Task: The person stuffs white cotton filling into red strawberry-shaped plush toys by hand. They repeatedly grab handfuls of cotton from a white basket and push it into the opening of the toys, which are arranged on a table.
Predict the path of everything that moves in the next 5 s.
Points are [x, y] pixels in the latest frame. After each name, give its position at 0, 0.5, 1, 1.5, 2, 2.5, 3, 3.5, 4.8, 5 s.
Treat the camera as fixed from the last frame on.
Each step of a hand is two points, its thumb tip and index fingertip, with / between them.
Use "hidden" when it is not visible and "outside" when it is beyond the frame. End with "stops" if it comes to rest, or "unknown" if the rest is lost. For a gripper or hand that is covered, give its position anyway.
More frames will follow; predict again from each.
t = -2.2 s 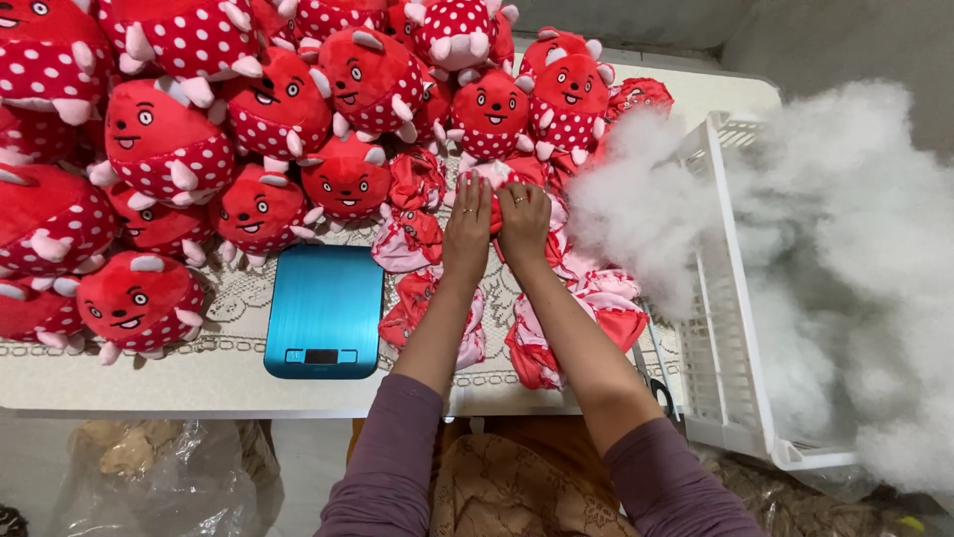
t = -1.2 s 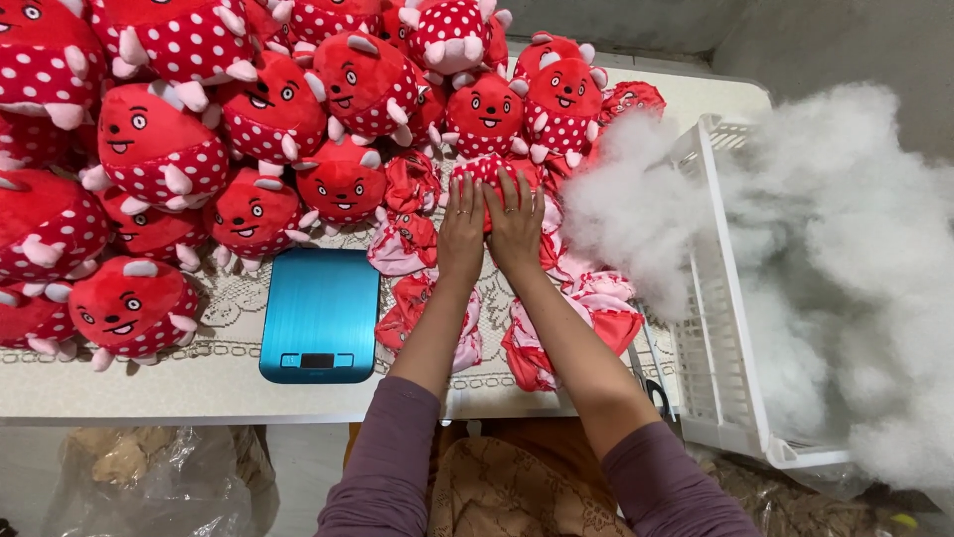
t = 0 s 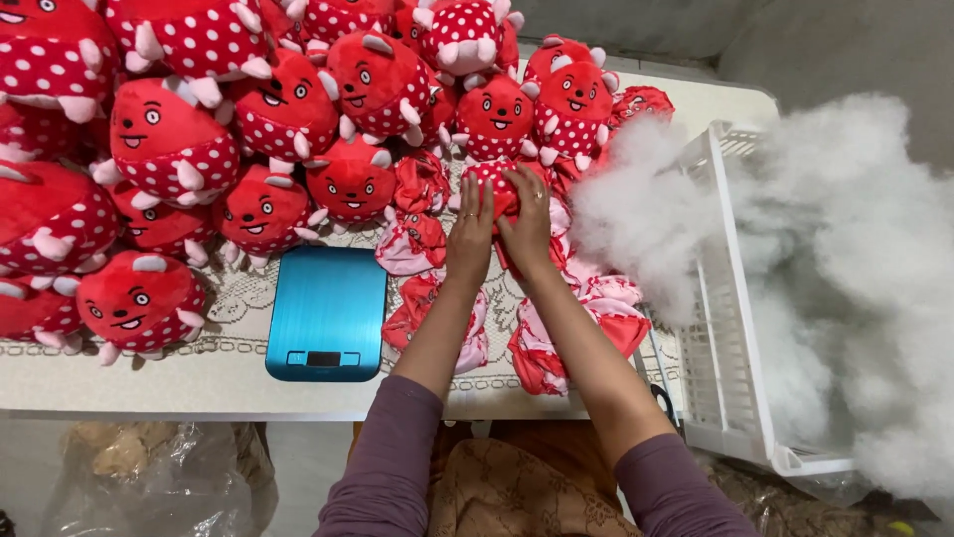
left hand: [480, 216]/[491, 181] [482, 211]/[495, 183] [476, 213]/[482, 185] [479, 213]/[486, 184] [477, 215]/[482, 189] [485, 216]/[494, 178] [488, 218]/[508, 185] [540, 211]/[551, 173] [561, 205]/[559, 199] [561, 210]/[559, 211]
right hand: [501, 213]/[502, 172] [495, 185]/[493, 159] [495, 189]/[491, 185] [494, 193]/[478, 159] [481, 182]/[472, 167] [508, 221]/[510, 181] [511, 216]/[503, 198] [593, 223]/[608, 176] [575, 197]/[579, 200] [584, 197]/[587, 198]

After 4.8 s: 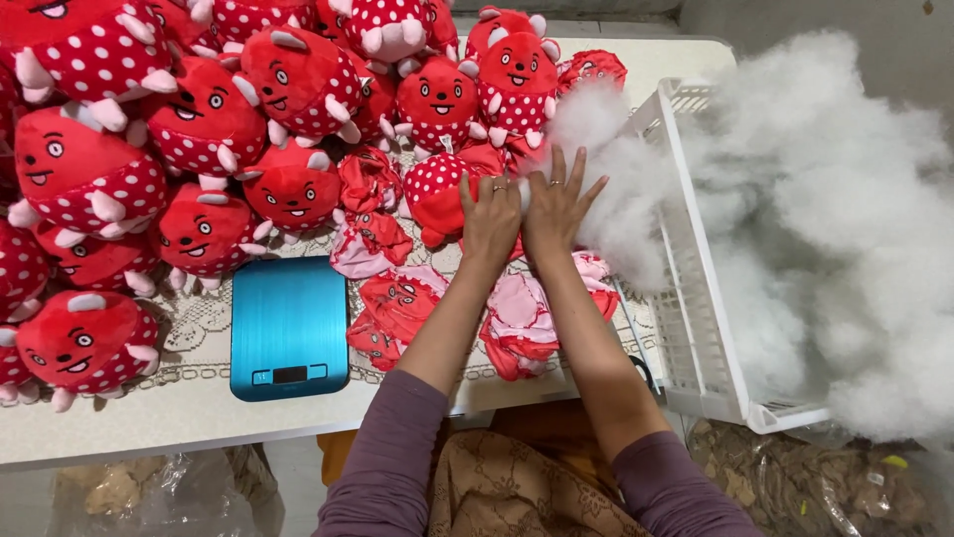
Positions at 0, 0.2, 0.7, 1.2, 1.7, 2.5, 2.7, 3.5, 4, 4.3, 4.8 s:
small white cotton tuft: [523, 194] [529, 195] [504, 198] [482, 200] [449, 211] [442, 201] [450, 214] hidden hidden hidden hidden
left hand: [514, 189]/[512, 182] [514, 194]/[512, 195] [492, 197]/[489, 197] [468, 212]/[470, 180] [439, 199]/[440, 189] [433, 203]/[416, 169] [438, 205]/[421, 171] [449, 204]/[437, 171] [444, 205]/[437, 179] [443, 204]/[438, 178] [436, 211]/[428, 171]
right hand: [529, 178]/[534, 180] [538, 176]/[542, 178] [557, 201]/[576, 160] [494, 196]/[486, 185] [457, 220]/[444, 204] [453, 218]/[440, 205] [451, 217]/[443, 201] [455, 204]/[447, 174] [450, 201]/[439, 162] [446, 178]/[432, 157] [446, 199]/[432, 172]

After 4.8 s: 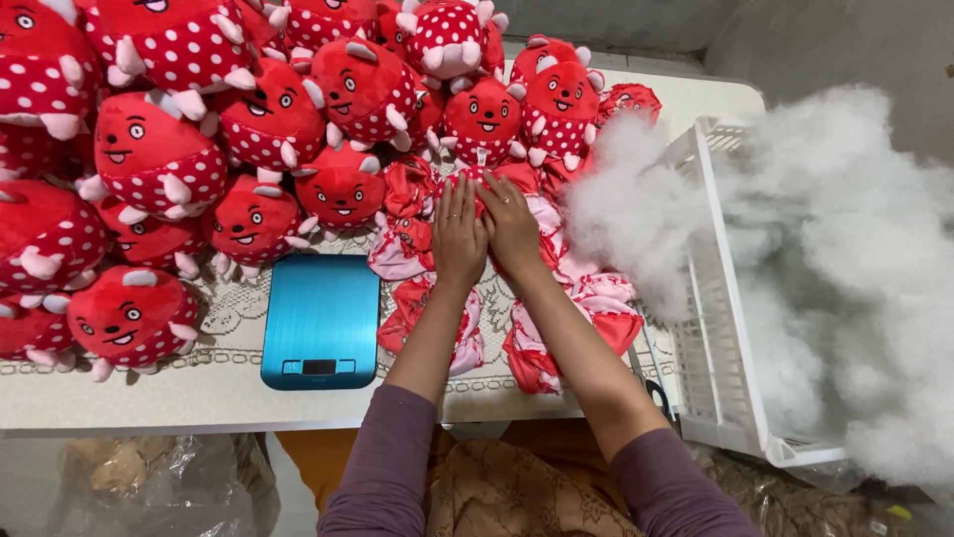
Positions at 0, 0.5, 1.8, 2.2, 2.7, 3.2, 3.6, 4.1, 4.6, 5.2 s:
left hand: [477, 219]/[474, 180] [471, 221]/[472, 181] [481, 221]/[484, 181] [471, 221]/[483, 181] [470, 219]/[482, 182] [465, 216]/[475, 180] [470, 217]/[478, 188] [468, 215]/[477, 184] [477, 217]/[494, 187] [490, 222]/[505, 195]
right hand: [486, 209]/[476, 183] [489, 193]/[483, 179] [483, 223]/[495, 225] [480, 208]/[486, 173] [482, 186]/[474, 159] [482, 217]/[468, 168] [479, 192]/[470, 162] [495, 215]/[479, 181] [495, 193]/[500, 174] [501, 201]/[513, 189]

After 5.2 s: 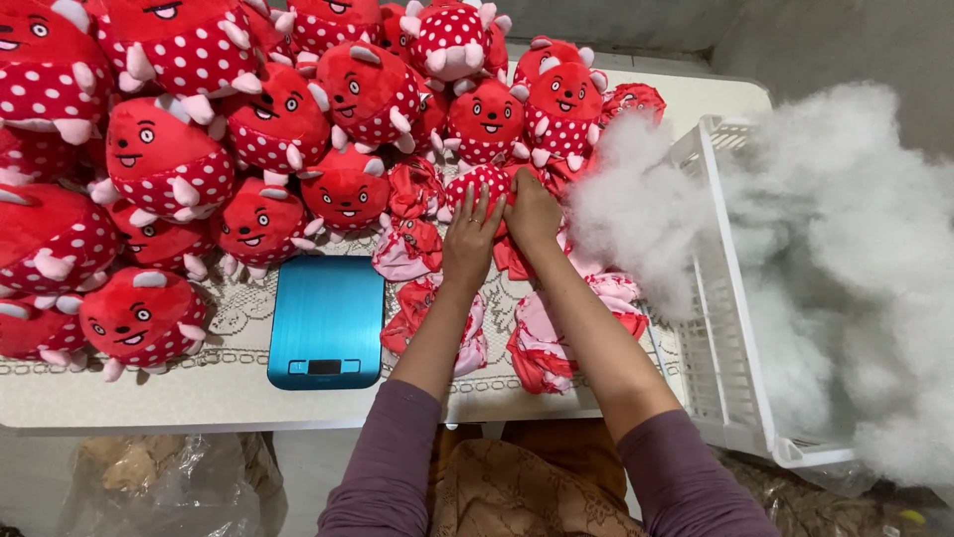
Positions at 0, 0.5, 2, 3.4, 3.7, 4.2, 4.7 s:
small white cotton tuft: hidden hidden hidden hidden [567, 212] [529, 220] [495, 219]
left hand: [493, 224]/[507, 197] [492, 226]/[507, 196] [489, 227]/[496, 189] [559, 201]/[561, 193] [547, 203]/[548, 202] [531, 209]/[522, 195] [492, 223]/[478, 181]
right hand: [504, 203]/[515, 191] [506, 200]/[512, 196] [505, 222]/[500, 185] [567, 199]/[566, 186] [577, 194]/[581, 198] [534, 230]/[521, 187] [502, 225]/[494, 189]

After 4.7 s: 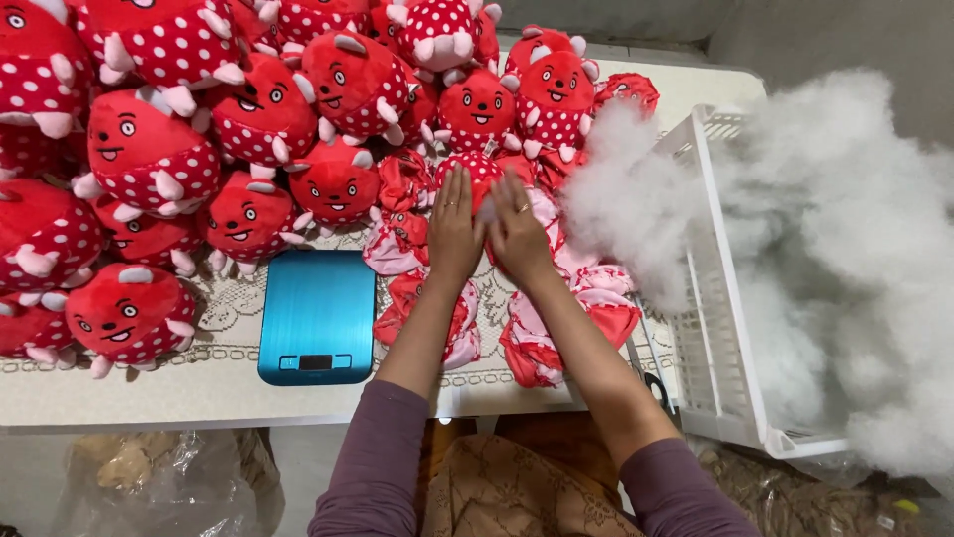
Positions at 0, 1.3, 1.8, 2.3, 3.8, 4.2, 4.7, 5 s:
left hand: [484, 215]/[468, 171] [479, 212]/[477, 182] [473, 212]/[470, 179] [479, 216]/[478, 186] [472, 214]/[485, 179] [460, 213]/[464, 182] [468, 213]/[472, 189] [472, 213]/[481, 183]
right hand: [494, 216]/[485, 179] [490, 172]/[478, 144] [487, 224]/[478, 214] [480, 183]/[461, 153] [478, 206]/[478, 155] [471, 193]/[474, 188] [469, 184]/[470, 168] [490, 223]/[480, 188]

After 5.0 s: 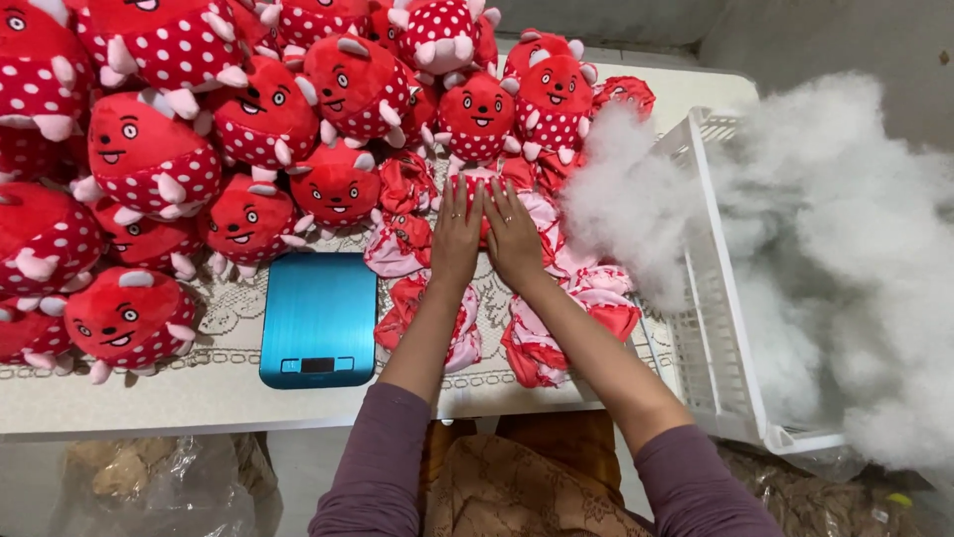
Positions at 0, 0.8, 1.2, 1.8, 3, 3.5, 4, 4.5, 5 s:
right hand: [491, 224]/[481, 189] [494, 215]/[475, 158] [508, 222]/[484, 169] [488, 213]/[487, 164] [485, 210]/[486, 176] [494, 216]/[483, 209] [492, 216]/[492, 212] [487, 212]/[481, 184] [487, 221]/[485, 213]

